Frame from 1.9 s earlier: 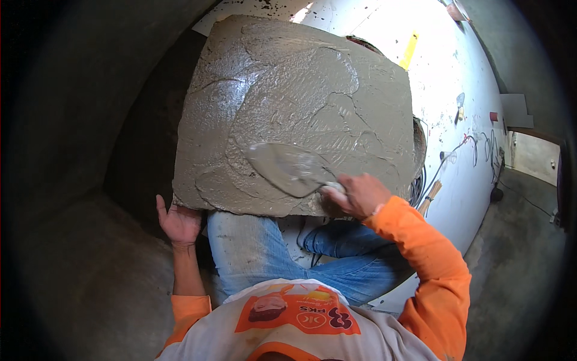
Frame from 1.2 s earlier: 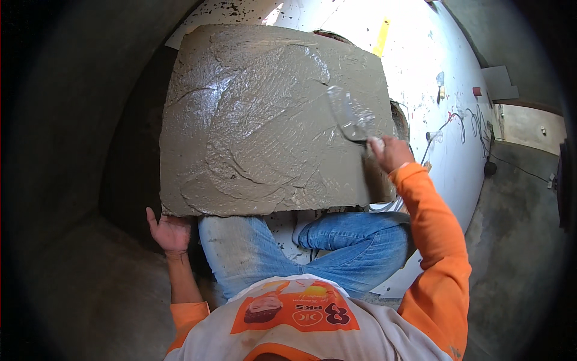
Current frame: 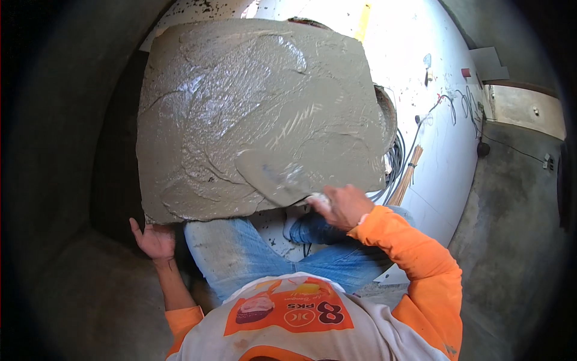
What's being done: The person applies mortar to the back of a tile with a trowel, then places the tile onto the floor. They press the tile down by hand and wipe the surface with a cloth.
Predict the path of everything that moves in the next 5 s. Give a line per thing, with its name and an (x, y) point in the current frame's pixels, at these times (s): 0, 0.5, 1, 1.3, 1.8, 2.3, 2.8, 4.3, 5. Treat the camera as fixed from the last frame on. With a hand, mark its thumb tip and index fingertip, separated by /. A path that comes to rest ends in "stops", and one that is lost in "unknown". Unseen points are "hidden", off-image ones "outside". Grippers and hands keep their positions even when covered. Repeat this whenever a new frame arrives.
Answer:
large white tile with mortar-coated back: (259, 117) (256, 121) (268, 118) (259, 116) (260, 111) (252, 120) (225, 129) (216, 139) (185, 150)
mortar-covered trowel with wooden handle: (287, 184) (277, 194) (362, 149) (297, 150) (302, 102) (298, 57) (231, 193) (202, 6) (138, 59)
left hand: (131, 220)/(151, 201) (131, 216)/(151, 199) (132, 218)/(154, 198) (128, 224)/(147, 204) (123, 231)/(146, 211) (122, 239)/(145, 215) (115, 243)/(135, 219) (116, 262)/(138, 241) (108, 258)/(124, 235)
right hand: (313, 201)/(328, 201) (310, 212)/(328, 205) (377, 161)/(377, 175) (326, 163)/(342, 163) (330, 106)/(347, 121) (317, 55)/(336, 86) (272, 188)/(295, 165) (217, 30)/(229, 26) (148, 46)/(170, 54)

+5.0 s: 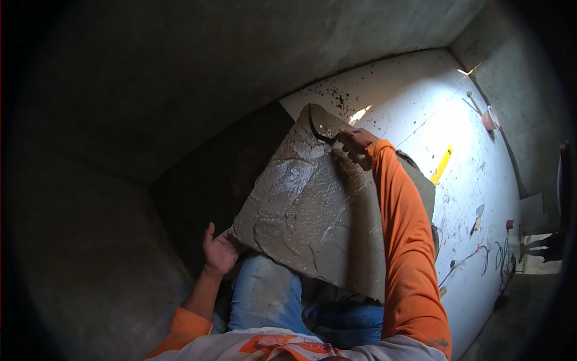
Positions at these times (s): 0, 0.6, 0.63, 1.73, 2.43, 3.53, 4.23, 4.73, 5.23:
large white tile with mortar-coated back: (335, 203) (346, 203) (347, 204) (349, 206) (352, 205) (372, 208) (379, 209) (384, 212) (383, 212)
mortar-covered trowel with wooden handle: (328, 131) (331, 200) (336, 189) (371, 199) (380, 198) (396, 250) (450, 249) (439, 260) (447, 258)
left hand: (212, 223)/(242, 221) (221, 226)/(251, 223) (222, 227)/(251, 224) (235, 219)/(262, 217) (244, 219)/(270, 219) (267, 217)/(283, 218) (286, 215)/(294, 219) stops
right hand: (342, 131)/(345, 144) (359, 216)/(358, 214) (362, 203)/(362, 201) (386, 224)/(386, 223) (398, 219)/(397, 218) (416, 258)/(412, 257) (449, 262)/(452, 264) (439, 266)/(440, 267) (452, 268)/(451, 273)

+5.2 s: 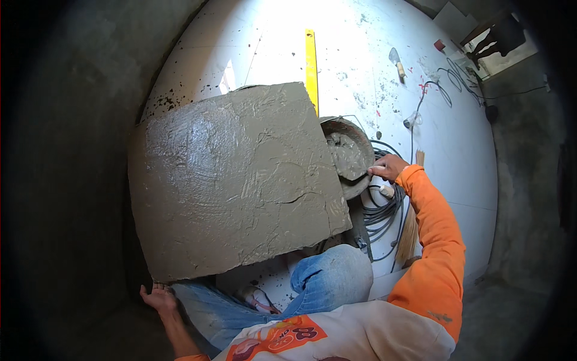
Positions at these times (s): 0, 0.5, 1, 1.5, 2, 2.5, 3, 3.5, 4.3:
large white tile with mortar-coated back: (236, 180) (212, 194) (202, 203) (205, 198) (201, 203) (193, 202) (195, 200) (213, 190) (225, 191)
mortar-covered trowel with wooden handle: (354, 162) (290, 196) (253, 216) (228, 162) (231, 141) (131, 171) (230, 123) (286, 140) (296, 130)
left hand: (140, 284)/(155, 274) (133, 291)/(147, 280) (134, 294)/(146, 284) (135, 288)/(147, 278) (133, 292)/(146, 282) (129, 299)/(142, 288) (130, 298)/(143, 287) (132, 289)/(146, 279) (138, 287)/(152, 277)
right hand: (371, 169)/(378, 172) (323, 223)/(321, 208) (291, 236)/(289, 222) (253, 161)/(258, 157) (238, 144)/(246, 153) (134, 180)/(146, 179) (235, 131)/(252, 134) (297, 145)/(298, 163) (307, 133)/(312, 149)

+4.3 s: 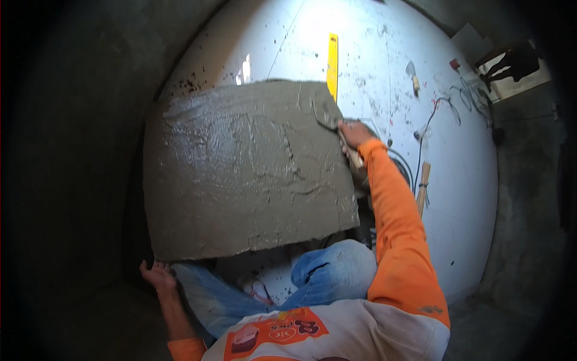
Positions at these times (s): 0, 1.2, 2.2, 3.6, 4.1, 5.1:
large white tile with mortar-coated back: (248, 170) (257, 169) (246, 172) (221, 183) (214, 189) (203, 208)
mortar-covered trowel with wooden handle: (329, 118) (383, 198) (311, 113) (261, 233) (236, 138) (254, 179)
left hand: (144, 259)/(159, 250) (158, 248)/(170, 244) (154, 255)/(167, 250) (143, 264)/(157, 256) (142, 266)/(156, 257) (141, 274)/(153, 266)
right hand: (340, 122)/(342, 137) (398, 204)/(403, 207) (328, 115)/(340, 121) (285, 227)/(296, 221) (253, 137)/(273, 144) (272, 185)/(287, 182)

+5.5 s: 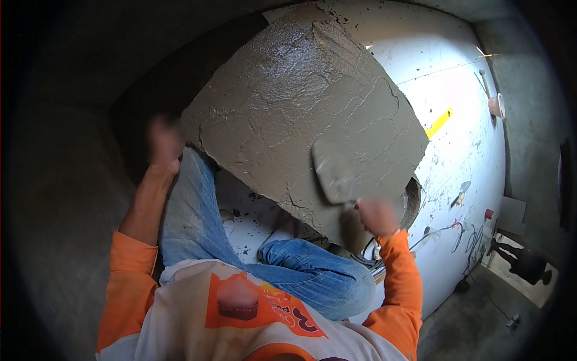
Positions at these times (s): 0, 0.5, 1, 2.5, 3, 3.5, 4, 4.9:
large white tile with mortar-coated back: (308, 125) (305, 127) (299, 133) (348, 128) (356, 136) (356, 136) (359, 132) (414, 189)
mortar-covered trowel with wooden handle: (338, 180) (389, 103) (278, 151) (412, 172) (406, 218) (395, 231) stops
left hand: (163, 116)/(185, 121) (162, 118)/(180, 125) (160, 121)/(180, 127) (179, 112)/(200, 119) (192, 110)/(210, 118) (205, 109)/(219, 119) (198, 116)/(211, 118) (141, 170)/(156, 169)
right hand: (360, 202)/(362, 208) (392, 110)/(393, 123) (299, 171)/(310, 171) (431, 202)/(423, 210) (423, 231)/(427, 233) (435, 198)/(438, 197) (413, 248)/(408, 246) (436, 292)/(429, 289)

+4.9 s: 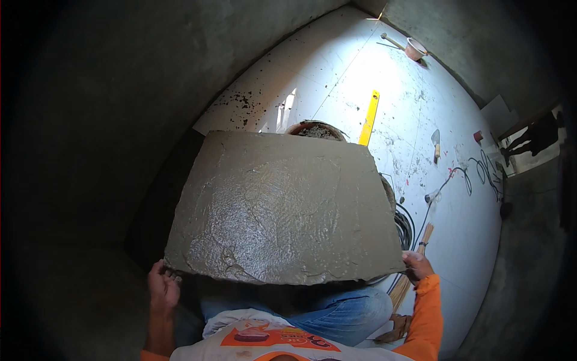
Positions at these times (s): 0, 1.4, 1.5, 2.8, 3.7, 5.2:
large white tile with mortar-coated back: (284, 206) (219, 100) (222, 101) (215, 132) (156, 210) (191, 194)
left hand: (161, 259)/(167, 257) (97, 102)/(107, 109) (98, 106)/(109, 114) (137, 144)/(141, 149) (122, 271)/(126, 275) (152, 238)/(156, 244)
right hand: (405, 252)/(399, 253) (439, 123)/(431, 126) (439, 121)/(431, 124) (351, 93)/(357, 87) (187, 131)/(199, 128) (205, 147)/(212, 147)

